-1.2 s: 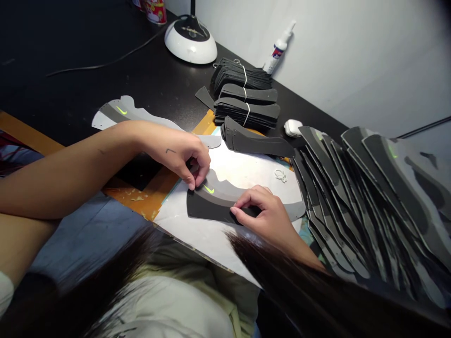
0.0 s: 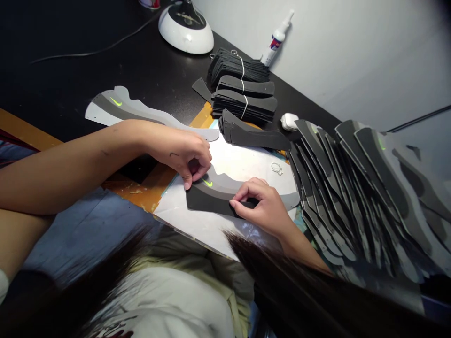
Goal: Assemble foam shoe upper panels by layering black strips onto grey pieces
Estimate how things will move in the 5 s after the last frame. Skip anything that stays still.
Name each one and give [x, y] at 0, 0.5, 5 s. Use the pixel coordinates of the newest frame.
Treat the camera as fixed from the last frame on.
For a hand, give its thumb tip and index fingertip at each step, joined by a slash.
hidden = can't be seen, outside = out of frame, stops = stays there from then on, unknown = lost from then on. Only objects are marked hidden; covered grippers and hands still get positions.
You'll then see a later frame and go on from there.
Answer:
left hand: [200, 189]/[189, 184] [180, 204]/[208, 195] [194, 173]/[182, 163]

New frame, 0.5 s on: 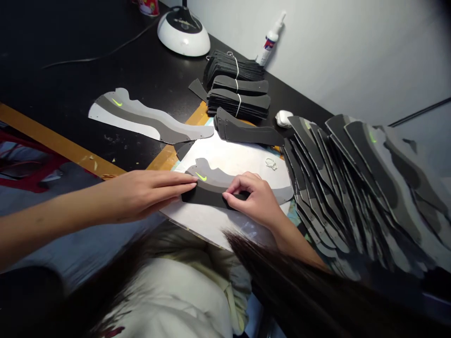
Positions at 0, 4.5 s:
left hand: [175, 196]/[201, 187] [187, 166]/[178, 159]

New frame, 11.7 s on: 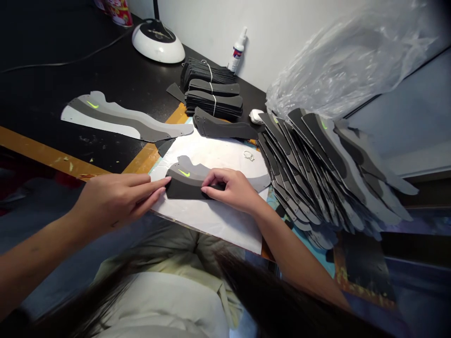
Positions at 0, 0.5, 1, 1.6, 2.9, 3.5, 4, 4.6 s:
black foam strip: [199, 192] [200, 192] [201, 193] [203, 193] [214, 192] [222, 193] stops
grey shoe panel with green logo: [203, 175] [204, 172] [205, 173] [206, 173] [215, 176] [216, 176] stops
left hand: [160, 189]/[170, 178] [188, 189]/[200, 183] [189, 194]/[201, 186] [190, 195]/[202, 185] [197, 196]/[206, 194] [203, 197]/[217, 194] [207, 197]/[215, 195] [213, 196]/[220, 194]
right hand: [203, 189]/[204, 190] [203, 187]/[204, 189] [203, 187]/[203, 188] [207, 188]/[207, 183] [220, 188]/[224, 187] [224, 186]/[228, 188] [227, 188]/[227, 188] [229, 188]/[231, 190]

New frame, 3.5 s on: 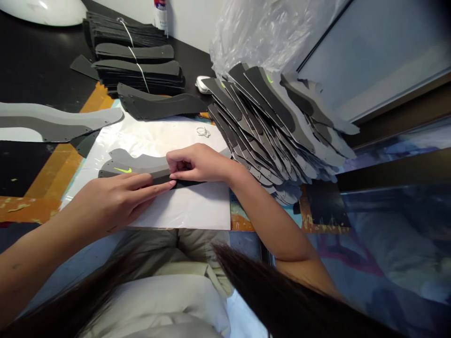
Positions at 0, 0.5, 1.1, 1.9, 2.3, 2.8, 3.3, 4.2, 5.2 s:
black foam strip: [176, 183] [177, 184] [179, 184] [172, 180] [167, 182] [155, 181] [160, 183] [158, 186] [146, 199]
grey shoe panel with green logo: [163, 166] [166, 167] [167, 166] [171, 165] [169, 165] [161, 163] [163, 165] [163, 167] [156, 181]
left hand: [153, 194]/[173, 185] [160, 192]/[173, 186] [163, 189]/[176, 184] [159, 189]/[177, 184] [152, 174]/[173, 158] [209, 124]/[220, 117] [142, 167]/[148, 172] [113, 188]/[123, 182] [111, 187]/[97, 200]
right hand: [177, 175]/[180, 176] [181, 177]/[180, 176] [184, 175]/[186, 176] [190, 186]/[194, 179] [170, 185]/[193, 176] [168, 183]/[193, 177] [173, 179]/[196, 178] [174, 178]/[197, 177] [161, 195]/[124, 187]

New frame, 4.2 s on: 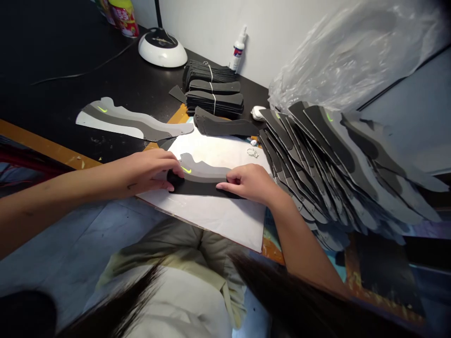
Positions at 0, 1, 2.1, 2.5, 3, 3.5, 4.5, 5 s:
black foam strip: [204, 189] [196, 197] [197, 198] [197, 199] [194, 197] [198, 194] [198, 219] hidden
grey shoe panel with green logo: [213, 174] [207, 184] [205, 186] [205, 187] [209, 189] [212, 184] [201, 212] [197, 215]
left hand: [175, 180]/[180, 178] [177, 180]/[162, 187] [177, 184]/[175, 184] [177, 185]/[172, 184] [179, 184]/[175, 173] [149, 182]/[169, 171] [155, 206]/[162, 193] [160, 190]/[154, 158]
right hand: [218, 185]/[238, 190] [208, 197]/[186, 182] [200, 198]/[182, 196] [199, 198]/[181, 197] [200, 205]/[172, 198] [194, 207]/[169, 196] [240, 234]/[232, 227] [244, 223]/[239, 223]

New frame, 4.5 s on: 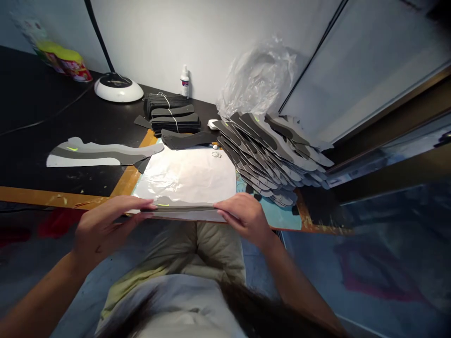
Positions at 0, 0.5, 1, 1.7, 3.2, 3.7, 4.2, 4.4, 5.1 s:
grey shoe panel with green logo: [186, 206] [184, 206] [190, 208] [193, 209] [283, 140] stops
grey shoe panel with green logo: [102, 154] [102, 154] [102, 154] [102, 154] [102, 154] [115, 155] [91, 160] [90, 152] [192, 175]
left hand: [147, 212]/[152, 198] [150, 193]/[139, 174] [156, 191]/[153, 190] [160, 190]/[159, 195] unknown
right hand: [218, 210]/[212, 208] [218, 202]/[215, 204] [221, 198]/[220, 204] [225, 188]/[228, 203] [282, 141]/[282, 128] [222, 175]/[214, 172] [224, 180]/[217, 180] [224, 180]/[216, 181] [226, 176]/[221, 173]

